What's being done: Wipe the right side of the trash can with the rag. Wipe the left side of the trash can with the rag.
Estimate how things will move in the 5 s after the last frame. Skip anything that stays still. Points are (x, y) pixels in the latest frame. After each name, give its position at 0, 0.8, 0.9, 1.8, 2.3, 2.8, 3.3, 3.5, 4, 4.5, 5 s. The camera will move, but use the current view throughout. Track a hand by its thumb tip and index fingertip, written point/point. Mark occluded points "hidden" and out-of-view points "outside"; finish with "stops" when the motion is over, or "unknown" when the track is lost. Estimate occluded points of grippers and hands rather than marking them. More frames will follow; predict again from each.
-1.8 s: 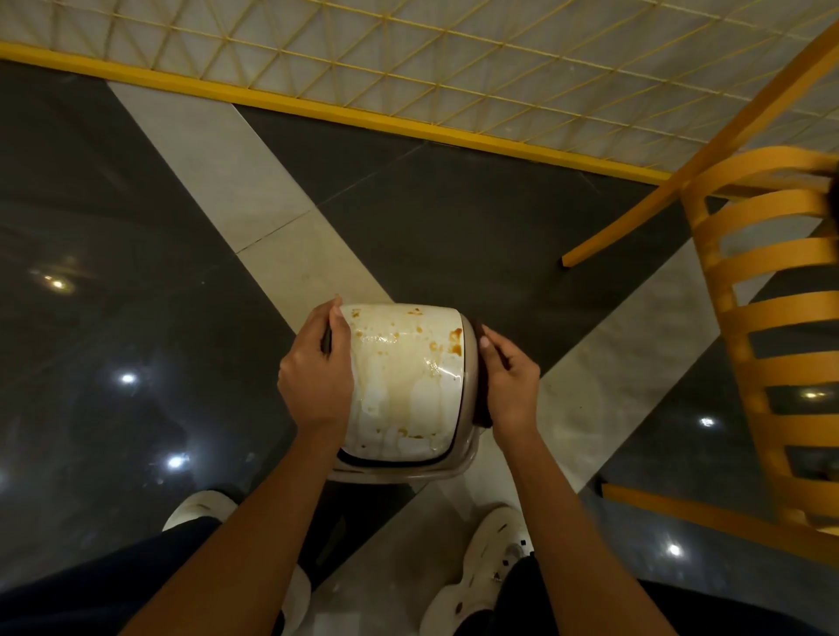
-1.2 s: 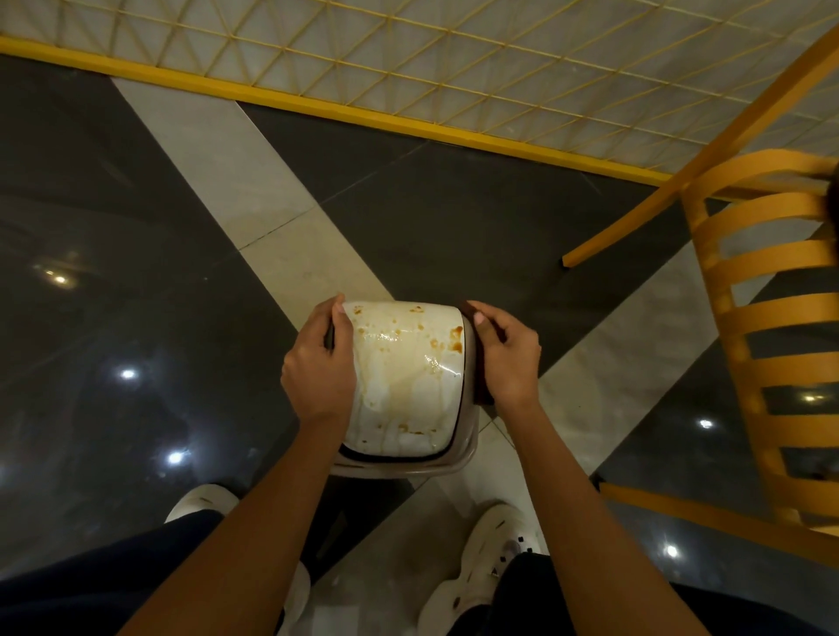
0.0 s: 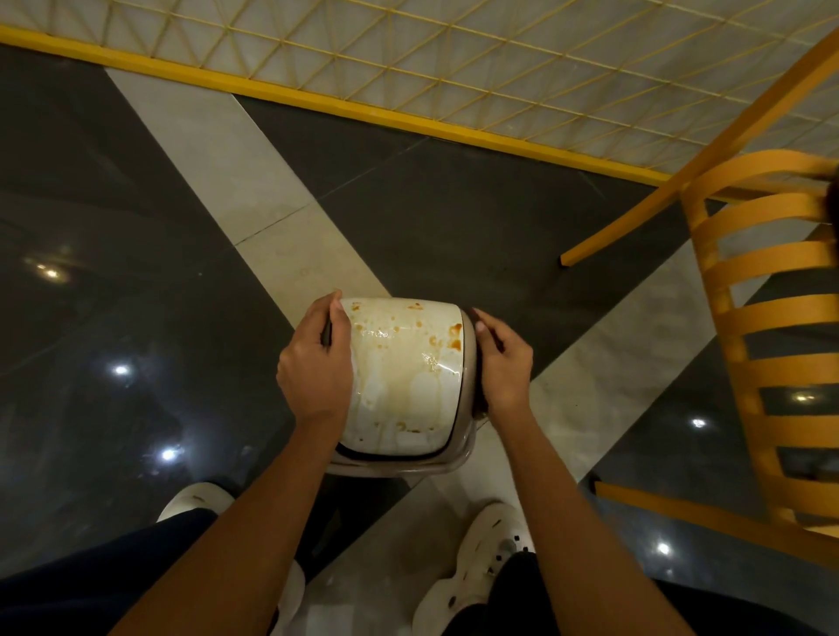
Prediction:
small brown trash can with stained white lid: (401, 383) (401, 385) (399, 385) (387, 387) (387, 388) (387, 389) (387, 389) (387, 391) (390, 384) (388, 386) (386, 393)
dark brown rag: (478, 367) (470, 429) (470, 451) (239, 302) (310, 331) (310, 334) (329, 300) (308, 338) (303, 382) (297, 404) (311, 337)
left hand: (333, 304)/(337, 290) (333, 304)/(335, 292) (333, 302)/(336, 290) (211, 251)/(251, 279) (318, 296)/(319, 303) (310, 320)/(310, 320) (329, 294)/(327, 290) (310, 334)/(306, 325) (299, 381)/(294, 370) (294, 416)/(288, 407) (306, 334)/(304, 327)
right hand: (479, 327)/(472, 309) (483, 383)/(486, 359) (487, 403)/(489, 381) (449, 263)/(446, 260) (480, 308)/(458, 296) (479, 311)/(455, 301) (478, 313)/(457, 302) (477, 312)/(455, 303) (477, 310)/(460, 303) (473, 311)/(461, 301) (468, 310)/(455, 301)

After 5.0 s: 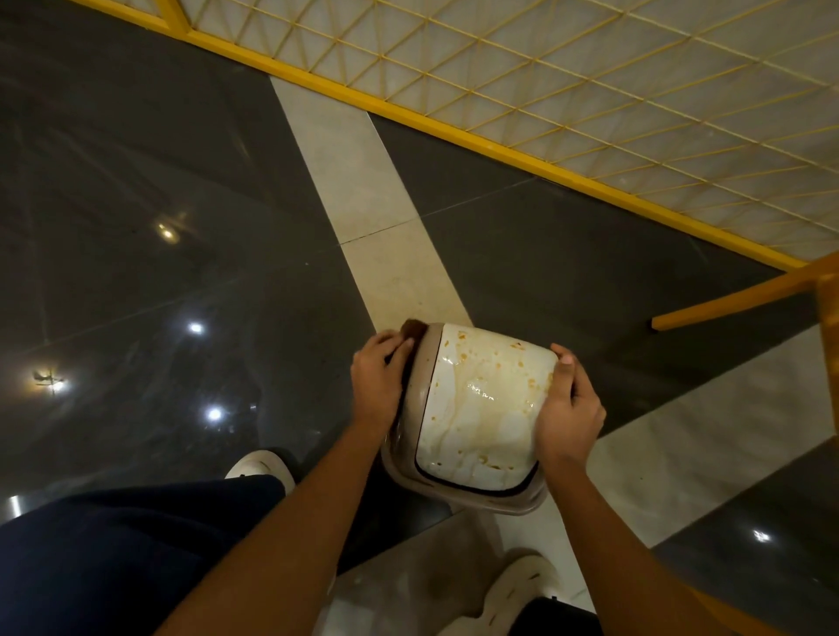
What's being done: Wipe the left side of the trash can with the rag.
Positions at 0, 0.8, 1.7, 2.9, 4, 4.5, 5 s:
dark brown rag: (410, 345) (428, 319) (408, 352) (394, 396) (416, 338) (410, 347) (427, 335)
left hand: (408, 342)/(405, 334) (429, 316)/(433, 312) (406, 346)/(417, 325) (390, 398)/(396, 377) (422, 318)/(441, 309) (426, 313)/(443, 303) (423, 329)/(441, 314)

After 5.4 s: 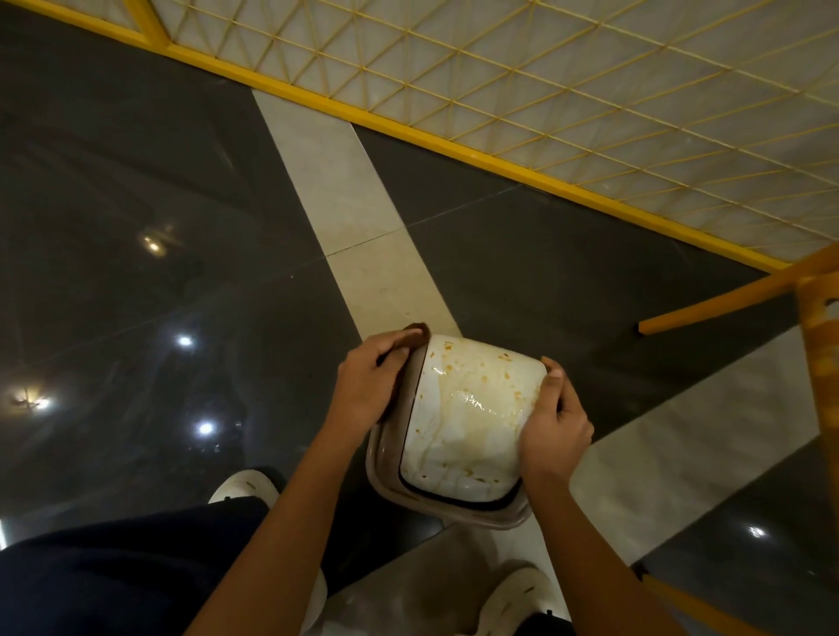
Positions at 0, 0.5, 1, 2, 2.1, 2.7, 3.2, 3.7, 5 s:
dark brown rag: (408, 349) (397, 362) (412, 339) (411, 366) (408, 384) (401, 355) (391, 375) (397, 364) (386, 400)
left hand: (405, 346)/(421, 327) (421, 324)/(439, 317) (407, 332)/(424, 316) (402, 374)/(415, 348) (399, 398)/(409, 371) (402, 344)/(417, 328) (393, 358)/(405, 342) (395, 351)/(401, 339) (396, 419)/(380, 391)

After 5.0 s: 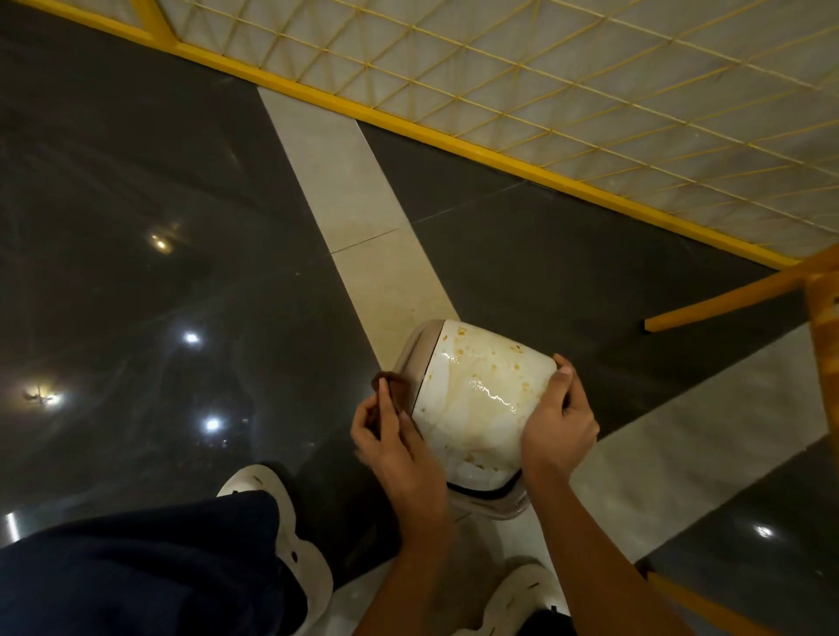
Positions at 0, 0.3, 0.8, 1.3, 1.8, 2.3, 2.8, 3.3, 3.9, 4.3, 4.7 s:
dark brown rag: (392, 396) (393, 402) (412, 361) (417, 332) (403, 366) (425, 327) (395, 408) (426, 507) (478, 530) (478, 522) (424, 501)
left hand: (402, 414)/(386, 387) (400, 417)/(385, 390) (420, 376)/(416, 344) (424, 312)/(427, 311) (400, 373)/(405, 359) (434, 300)/(435, 301) (388, 403)/(390, 386) (431, 503)/(417, 478) (481, 531)/(475, 500) (486, 539)/(490, 507) (429, 515)/(429, 487)

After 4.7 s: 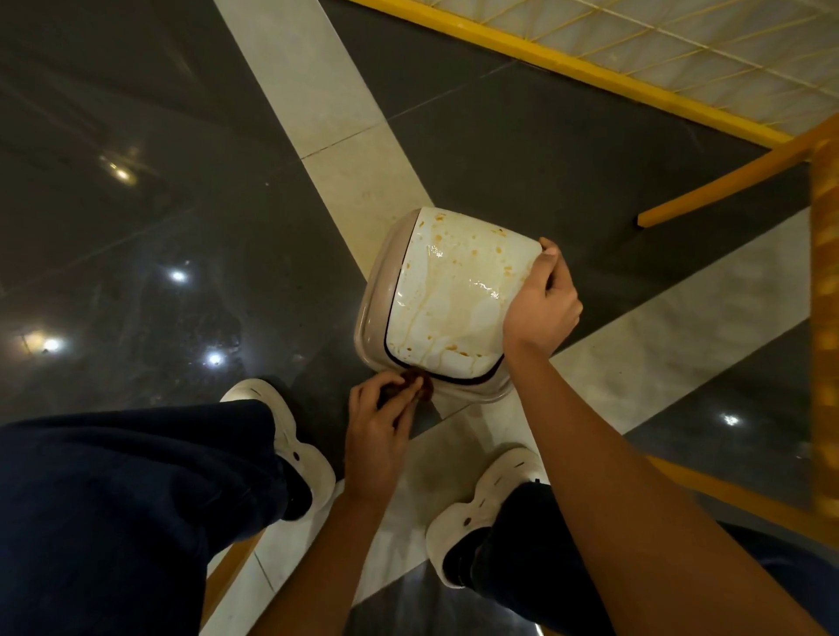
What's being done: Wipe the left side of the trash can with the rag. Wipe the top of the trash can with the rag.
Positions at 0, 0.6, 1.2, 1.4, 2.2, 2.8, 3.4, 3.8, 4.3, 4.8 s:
small brown trash can with stained white lid: (448, 302) (449, 301) (448, 300) (448, 302) (449, 302) (448, 301) (455, 302) (458, 293) (470, 285) (469, 278)
dark brown rag: (410, 389) (478, 402) (457, 397) (395, 384) (425, 387) (445, 394) (386, 286) (411, 345) (435, 391) (393, 300)
left hand: (415, 401)/(415, 377) (475, 413)/(482, 397) (460, 412)/(466, 393) (396, 402)/(402, 374) (429, 403)/(432, 380) (447, 406)/(452, 389) (374, 235)/(370, 224) (374, 318)/(380, 314) (410, 363)/(409, 359) (393, 283)/(387, 274)
right hand: (555, 254)/(545, 242) (557, 253)/(543, 240) (556, 253)/(544, 241) (553, 253)/(542, 240) (555, 252)/(543, 238) (556, 251)/(544, 238) (554, 244)/(545, 230) (481, 186)/(462, 183) (433, 184)/(421, 172) (452, 266)/(461, 224)

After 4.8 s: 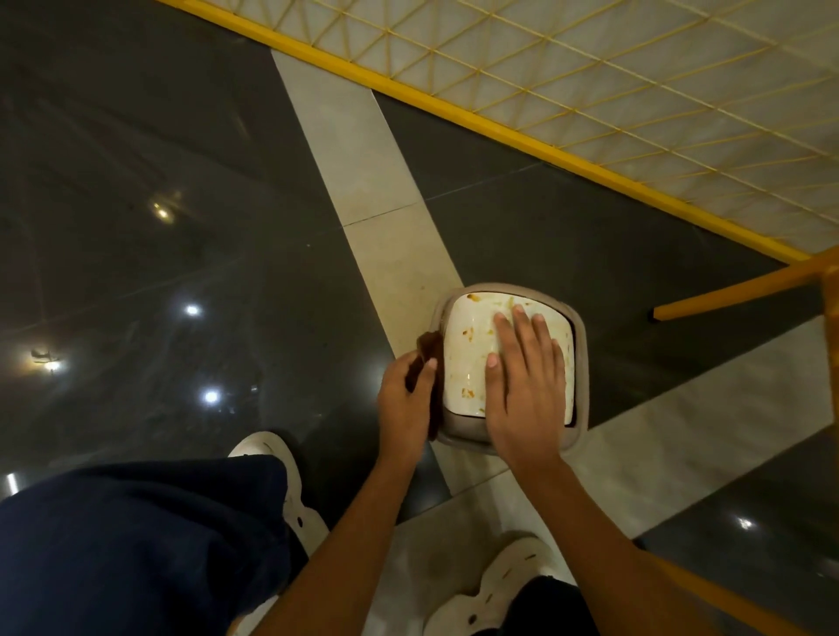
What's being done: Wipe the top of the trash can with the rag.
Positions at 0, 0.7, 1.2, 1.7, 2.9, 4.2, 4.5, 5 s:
dark brown rag: (429, 376) (432, 348) (434, 328) (431, 373) (449, 414) (445, 343) (448, 301) (452, 309)
left hand: (431, 360)/(425, 350) (431, 344)/(427, 327) (434, 328)/(430, 310) (429, 372)/(426, 352) (436, 392)/(431, 375) (445, 338)/(441, 326) (447, 297)/(447, 288) (450, 308)/(448, 298)

